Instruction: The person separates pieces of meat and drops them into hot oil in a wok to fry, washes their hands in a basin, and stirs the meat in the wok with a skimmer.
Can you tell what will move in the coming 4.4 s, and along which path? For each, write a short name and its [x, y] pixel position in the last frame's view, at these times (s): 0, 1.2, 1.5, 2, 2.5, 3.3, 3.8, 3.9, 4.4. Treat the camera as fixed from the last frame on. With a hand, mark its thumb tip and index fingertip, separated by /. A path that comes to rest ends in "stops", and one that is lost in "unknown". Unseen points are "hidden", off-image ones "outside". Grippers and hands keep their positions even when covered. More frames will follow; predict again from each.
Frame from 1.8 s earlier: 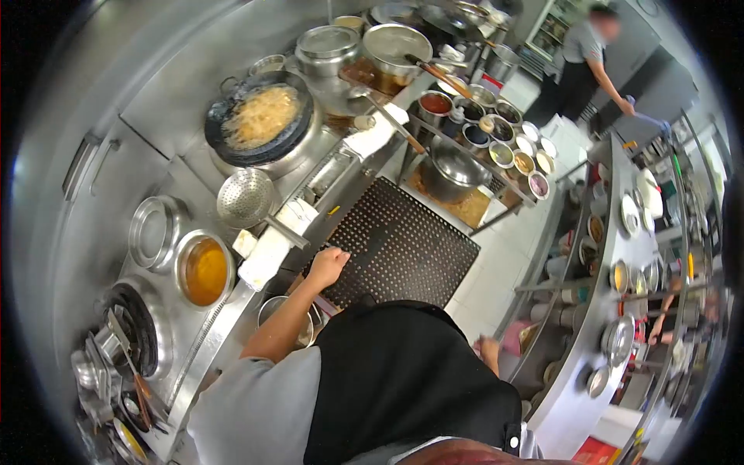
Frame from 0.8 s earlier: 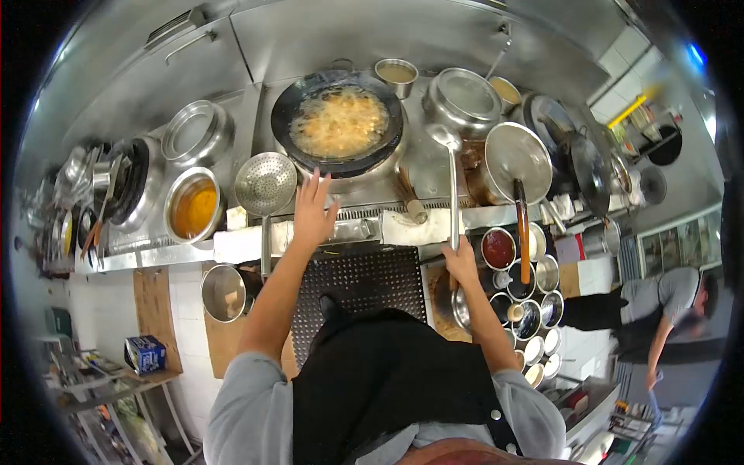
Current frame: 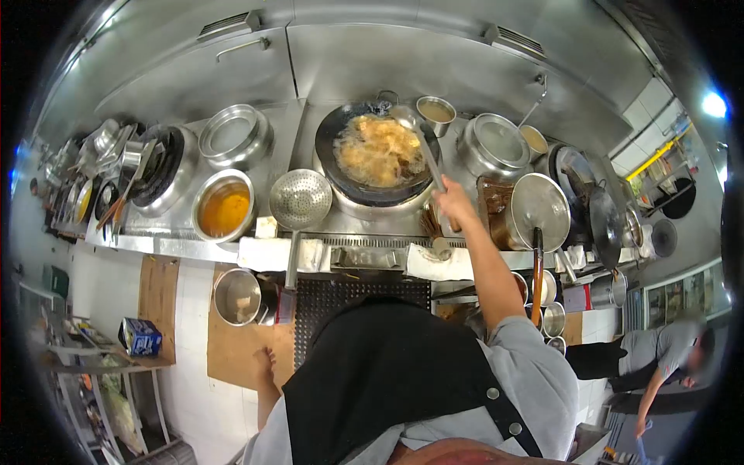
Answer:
steel ladle with wooden grip: [424, 149] [370, 183] [366, 187] [420, 160] [427, 157] [396, 179] [398, 198] [405, 196] [478, 221]
perforated steel skimmer: [300, 201] [300, 201] [302, 201] [294, 151] [336, 126] [351, 124] [328, 127] [310, 137] [305, 209]
left hand: [265, 345]/[269, 345] [280, 267]/[293, 274] [291, 252]/[296, 255] [288, 222]/[288, 220] [343, 175]/[339, 179] [327, 184]/[324, 185] [304, 203]/[303, 205] [293, 222]/[292, 224] [296, 265]/[305, 268]
right hand: [433, 190]/[440, 175] [395, 227]/[397, 213] [388, 225]/[393, 203] [424, 190]/[431, 177] [427, 181]/[430, 174] [408, 217]/[407, 206] [403, 245]/[415, 222] [409, 242]/[421, 218] [461, 257]/[477, 240]

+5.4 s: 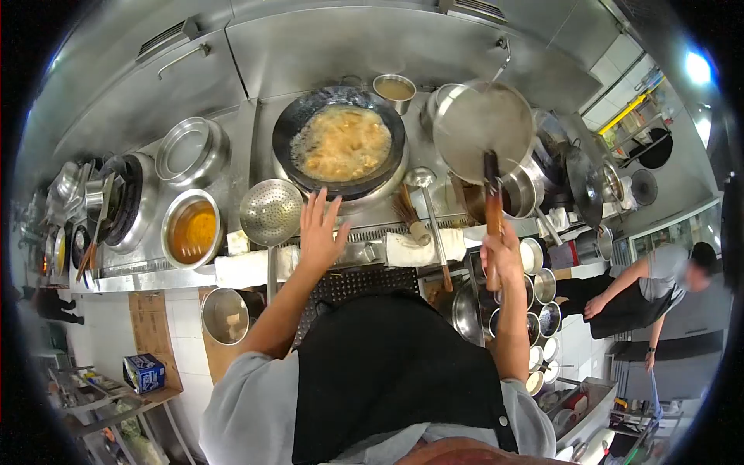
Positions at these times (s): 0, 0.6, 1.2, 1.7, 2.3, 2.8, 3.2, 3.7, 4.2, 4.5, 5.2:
mesh strainer with wooden handle: [484, 131] [363, 124] [330, 96] [387, 95] [346, 104] [331, 124] [336, 151] [341, 159] [334, 156] stops
left hand: [342, 219]/[334, 198] [261, 352]/[259, 357] [257, 311]/[261, 312] [290, 363]/[295, 366] [299, 365]/[300, 366] [244, 323]/[246, 324] [264, 338]/[264, 343] [265, 329]/[267, 331] [326, 405]/[323, 406] [328, 445]/[329, 446] outside
right hand: [484, 233]/[489, 218] [366, 189]/[369, 188] [369, 187]/[366, 161] [420, 173]/[420, 155] [392, 186]/[389, 163] [367, 187]/[364, 162] [374, 215]/[369, 186] [382, 228]/[378, 199] [349, 233]/[348, 214] [332, 346]/[336, 340] [294, 407]/[299, 406]

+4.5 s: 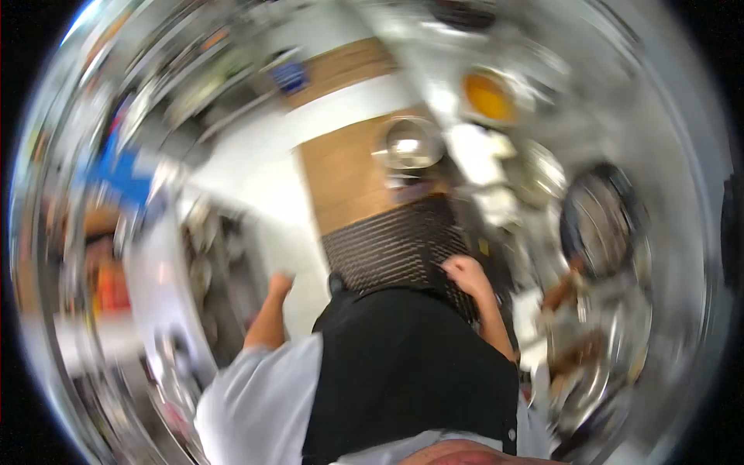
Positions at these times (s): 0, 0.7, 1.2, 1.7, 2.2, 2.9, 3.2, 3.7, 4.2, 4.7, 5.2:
small steel bowl of sliced meat: hidden [162, 347] [224, 228] [414, 243] [487, 225] [532, 180] [545, 179] [557, 193] [575, 186] [585, 181] [577, 190]
left hand: [293, 272]/[290, 273] [168, 349]/[171, 347] [221, 250]/[220, 250] [390, 245]/[391, 245] [466, 229]/[466, 229] [508, 175]/[507, 175] [524, 173]/[526, 175] [537, 184]/[533, 183] [557, 175]/[552, 174] [567, 174]/[562, 172] [562, 179]/[556, 178]
right hand: [444, 265]/[448, 268] [347, 232]/[350, 238] [215, 227]/[220, 212] [407, 226]/[422, 215] [495, 228]/[501, 208] [513, 190]/[518, 172] [547, 188]/[548, 178] [560, 200]/[559, 188] [604, 184]/[602, 181] [598, 194]/[598, 191] [593, 197]/[595, 195]

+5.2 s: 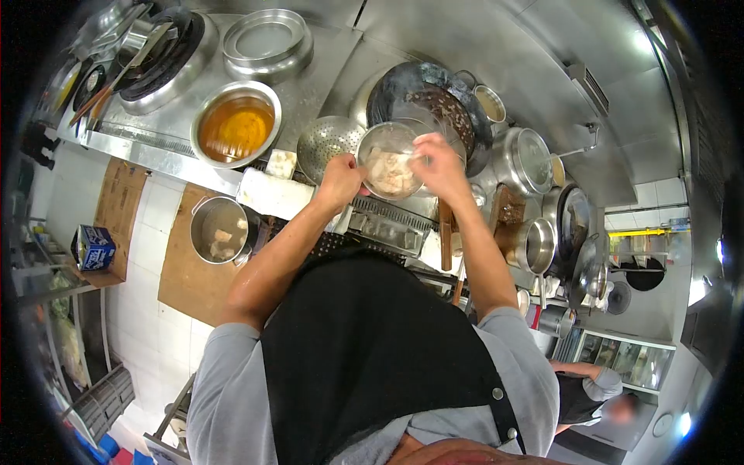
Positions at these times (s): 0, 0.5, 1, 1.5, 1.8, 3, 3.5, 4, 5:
small steel bowl of sliced meat: [391, 160] [390, 146] [376, 147] [355, 161] [351, 162] [396, 142] [400, 159] [363, 145] [377, 144]
left hand: [367, 166]/[360, 171] [364, 158]/[362, 160] [355, 164]/[353, 163] [334, 182]/[333, 181] [330, 182]/[330, 182] [370, 159]/[365, 162] [372, 169]/[368, 171] [343, 167]/[342, 165] [355, 162]/[357, 161]
right hand: [414, 158]/[414, 153] [487, 97]/[483, 96] [464, 97]/[458, 94] [444, 93]/[454, 101] [448, 99]/[456, 102] [418, 125]/[418, 121] [426, 147]/[424, 145] [439, 81]/[440, 83] [459, 73]/[455, 71]

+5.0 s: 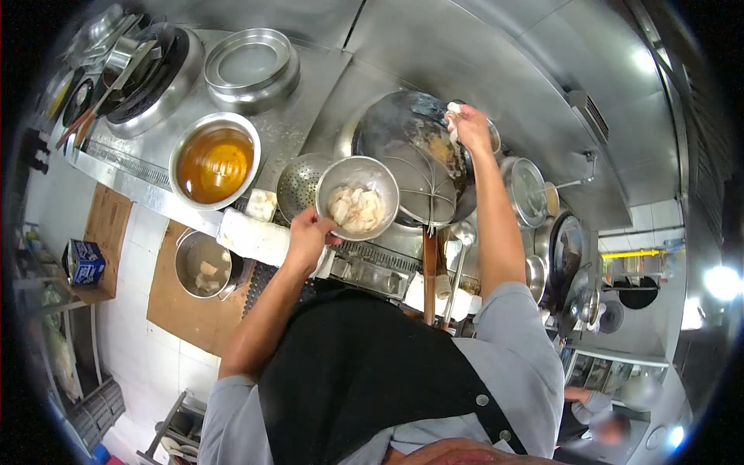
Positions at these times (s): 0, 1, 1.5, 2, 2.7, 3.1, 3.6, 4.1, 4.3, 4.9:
small steel bowl of sliced meat: [357, 198] [337, 200] [368, 216] [348, 187] [358, 182] [346, 195] [325, 186] [358, 193] [369, 188] [322, 183]
left hand: [333, 218]/[334, 216] [312, 223]/[312, 221] [341, 228]/[339, 229] [324, 208]/[325, 206] [332, 205]/[328, 208] [322, 213]/[320, 215] [306, 210]/[305, 210] [333, 212]/[330, 214] [343, 205]/[343, 205] [303, 208]/[305, 206]
right hand: [451, 110]/[447, 107] [392, 154]/[388, 146] [386, 211]/[381, 206] [456, 131]/[448, 126] [354, 192]/[353, 183] [443, 134]/[441, 127] [431, 108]/[427, 105] [372, 194]/[369, 181] [383, 178]/[377, 170] [408, 121]/[405, 113]

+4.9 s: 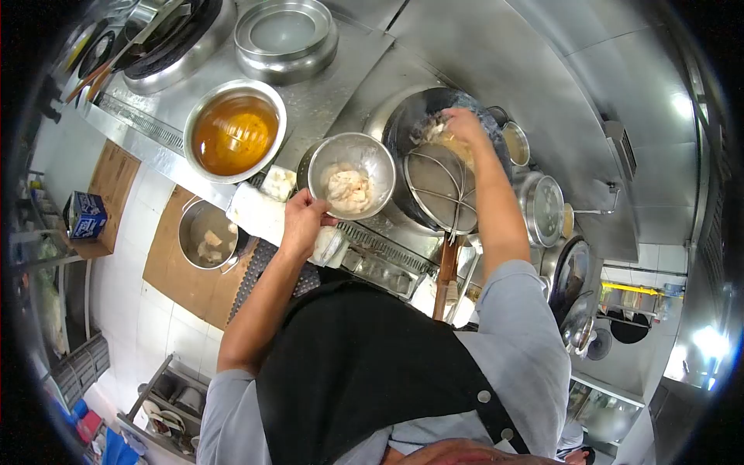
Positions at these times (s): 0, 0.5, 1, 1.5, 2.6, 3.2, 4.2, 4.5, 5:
small steel bowl of sliced meat: [351, 176] [377, 185] [352, 189] [369, 191] [505, 313] [509, 277] [378, 224] [394, 189] [417, 204]
left hand: [327, 199]/[329, 197] [349, 201]/[343, 204] [328, 213]/[328, 209] [340, 213]/[341, 211] [406, 291]/[401, 282] [384, 299]/[382, 297] [345, 228]/[339, 229] [361, 204]/[356, 203] [381, 213]/[373, 212]
right hand: [446, 121]/[444, 112] [387, 181]/[381, 170] [479, 124]/[479, 120] [462, 152]/[459, 151] [514, 325]/[516, 315] [526, 293]/[525, 282] [450, 211]/[447, 204] [509, 169]/[507, 169] [432, 191]/[432, 178]

